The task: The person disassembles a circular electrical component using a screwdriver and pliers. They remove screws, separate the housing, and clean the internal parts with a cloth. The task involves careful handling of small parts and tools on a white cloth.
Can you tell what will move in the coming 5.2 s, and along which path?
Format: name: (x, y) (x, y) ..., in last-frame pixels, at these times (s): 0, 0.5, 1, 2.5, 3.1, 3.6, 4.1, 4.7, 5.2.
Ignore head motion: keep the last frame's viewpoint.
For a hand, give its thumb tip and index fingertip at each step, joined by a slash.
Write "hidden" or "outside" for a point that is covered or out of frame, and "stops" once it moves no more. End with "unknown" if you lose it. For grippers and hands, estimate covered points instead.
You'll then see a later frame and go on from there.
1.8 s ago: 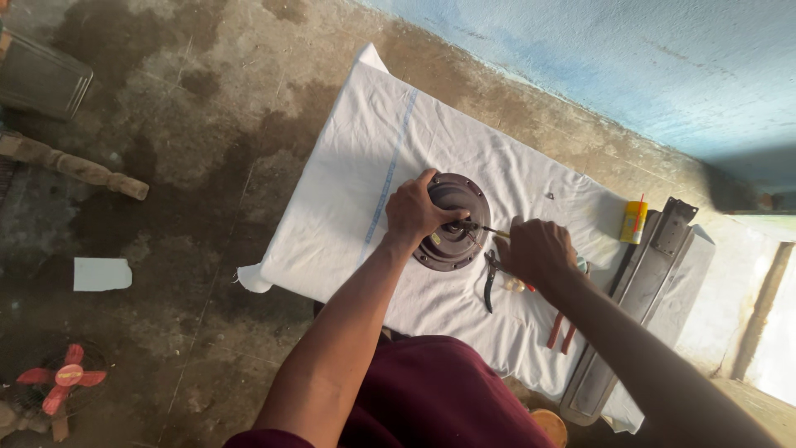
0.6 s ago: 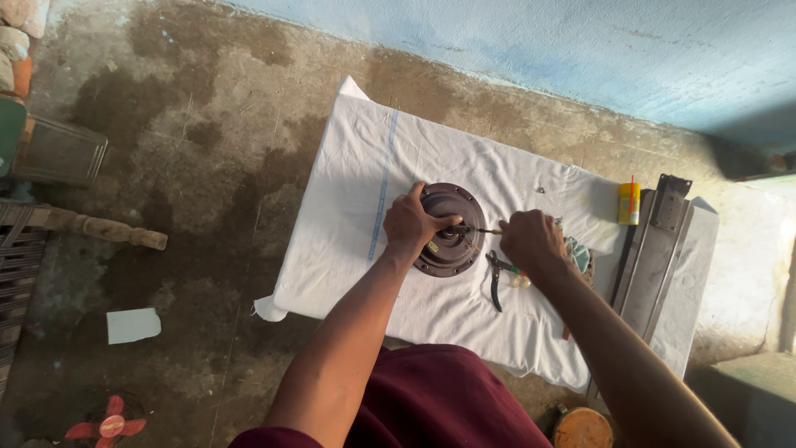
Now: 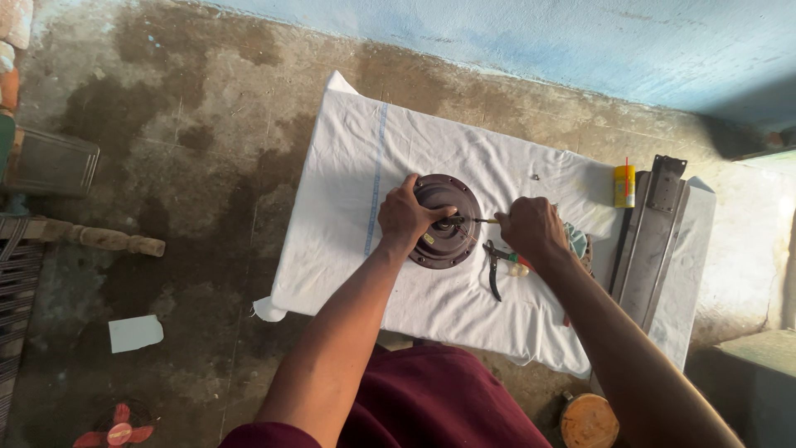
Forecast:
green and yellow screwdriver: (496, 220) (497, 220) (496, 221) (498, 224) (498, 223) (513, 208) (488, 210) stops
right hand: (496, 217)/(512, 224) (497, 218)/(515, 228) (495, 224)/(511, 227) (493, 232)/(496, 221) (501, 234)/(501, 222) (490, 224)/(506, 220) (479, 221)/(494, 220) (481, 222)/(493, 219) (486, 221)/(487, 214)

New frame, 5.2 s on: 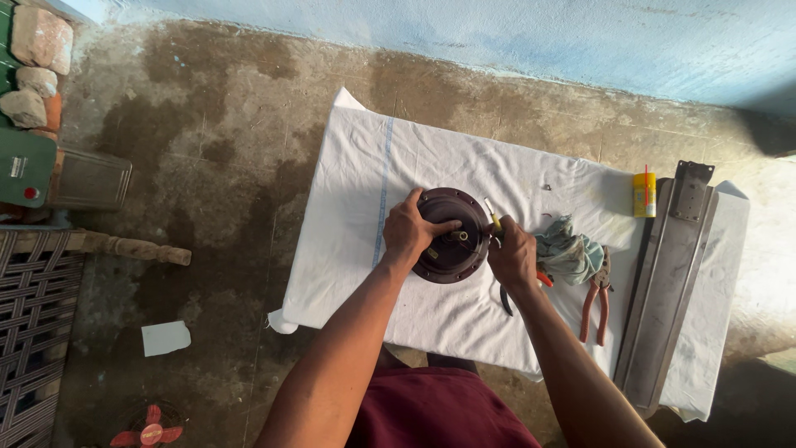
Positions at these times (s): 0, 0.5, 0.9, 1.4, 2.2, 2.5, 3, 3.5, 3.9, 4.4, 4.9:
green and yellow screwdriver: (498, 225) (502, 222) (509, 223) (511, 227) (534, 234) (603, 274) (581, 226) (598, 194) (560, 235) (506, 214) (509, 256)
left hand: (461, 227)/(422, 192) (462, 227)/(422, 192) (463, 227)/(424, 192) (463, 230)/(427, 193) (464, 229)/(426, 192) (461, 228)/(425, 190) (463, 227)/(429, 191) (459, 225)/(429, 192) (460, 236)/(440, 184) (410, 226)/(391, 227) (429, 216)/(403, 197)
right hand: (492, 234)/(493, 227) (487, 234)/(492, 229) (489, 234)/(506, 238) (488, 233)/(503, 237) (506, 241)/(515, 239) (564, 269)/(570, 268) (554, 229)/(563, 226) (580, 187)/(585, 192) (538, 244)/(547, 249) (483, 230)/(499, 225) (497, 272)/(507, 269)

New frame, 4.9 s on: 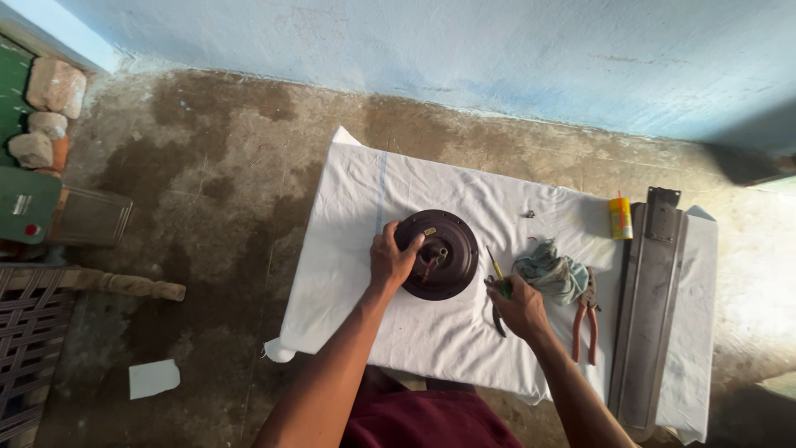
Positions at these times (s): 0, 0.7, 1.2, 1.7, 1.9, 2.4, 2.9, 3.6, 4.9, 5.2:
green and yellow screwdriver: (500, 275) (498, 270) (494, 268) (487, 270) (485, 269) stops
left hand: (424, 238)/(398, 221) (439, 250)/(401, 225) stops
right hand: (490, 290)/(499, 289) (497, 278)/(503, 271) (495, 275)/(500, 272) (493, 275)/(497, 281) (491, 275)/(494, 278) (484, 276)/(493, 274) (486, 282)/(494, 282) (500, 270)/(501, 269) (497, 281)/(489, 280) (481, 280)/(496, 279)

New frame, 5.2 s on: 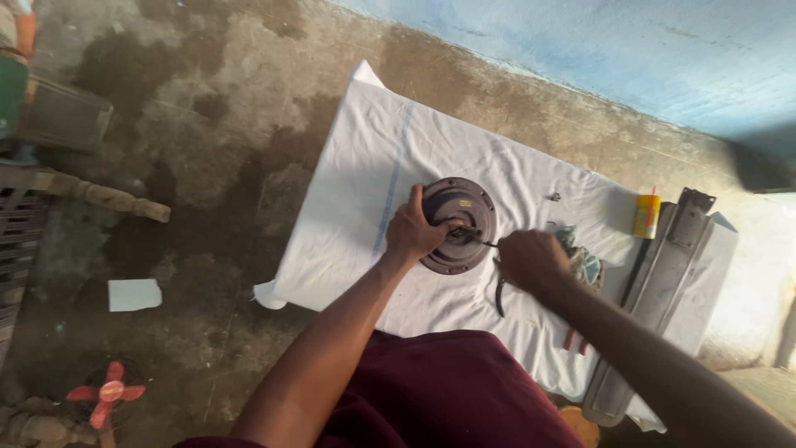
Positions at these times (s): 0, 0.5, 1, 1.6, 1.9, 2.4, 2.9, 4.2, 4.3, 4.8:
right hand: (497, 260)/(512, 261) (512, 257)/(506, 258) (512, 263)/(506, 262) (512, 258)/(504, 255) (513, 253)/(507, 249) (518, 259)/(507, 253) (519, 257)/(508, 253) (515, 258)/(507, 253) (514, 260)/(507, 255) (511, 265)/(507, 261)

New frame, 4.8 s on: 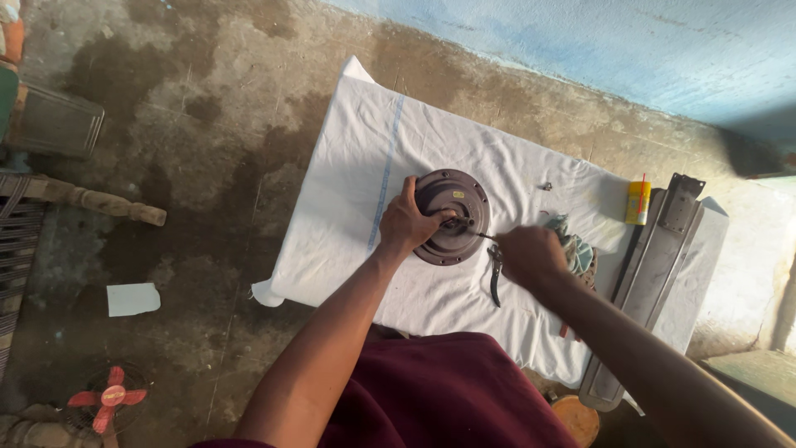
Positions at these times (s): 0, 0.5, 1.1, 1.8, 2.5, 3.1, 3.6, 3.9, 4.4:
right hand: (507, 255)/(503, 251) (509, 249)/(508, 253) (515, 246)/(505, 242) (513, 248)/(503, 243) (506, 254)/(506, 244) (497, 243)/(511, 252) (495, 243)/(497, 230) (498, 243)/(507, 238) (499, 234)/(518, 234)

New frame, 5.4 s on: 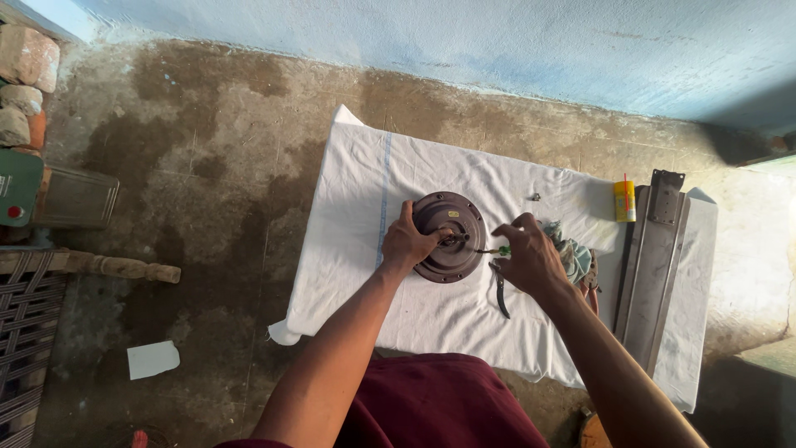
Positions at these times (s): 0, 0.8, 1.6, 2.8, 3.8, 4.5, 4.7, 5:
green and yellow screwdriver: (500, 251) (502, 253) (493, 229) (486, 235) (571, 218) (517, 258) (514, 256) (507, 249)
left hand: (452, 233)/(413, 203) (451, 233)/(412, 203) (452, 236)/(414, 205) (455, 234)/(416, 206) (450, 232)/(427, 194) (444, 240)/(409, 196) (441, 242)/(407, 197) (442, 243)/(402, 198)
right hand: (492, 257)/(500, 237) (509, 267)/(512, 253) (487, 255)/(494, 246) (486, 252)/(495, 252) (560, 221)/(557, 240) (513, 257)/(516, 255) (512, 253)/(515, 253) (506, 246)/(510, 249)

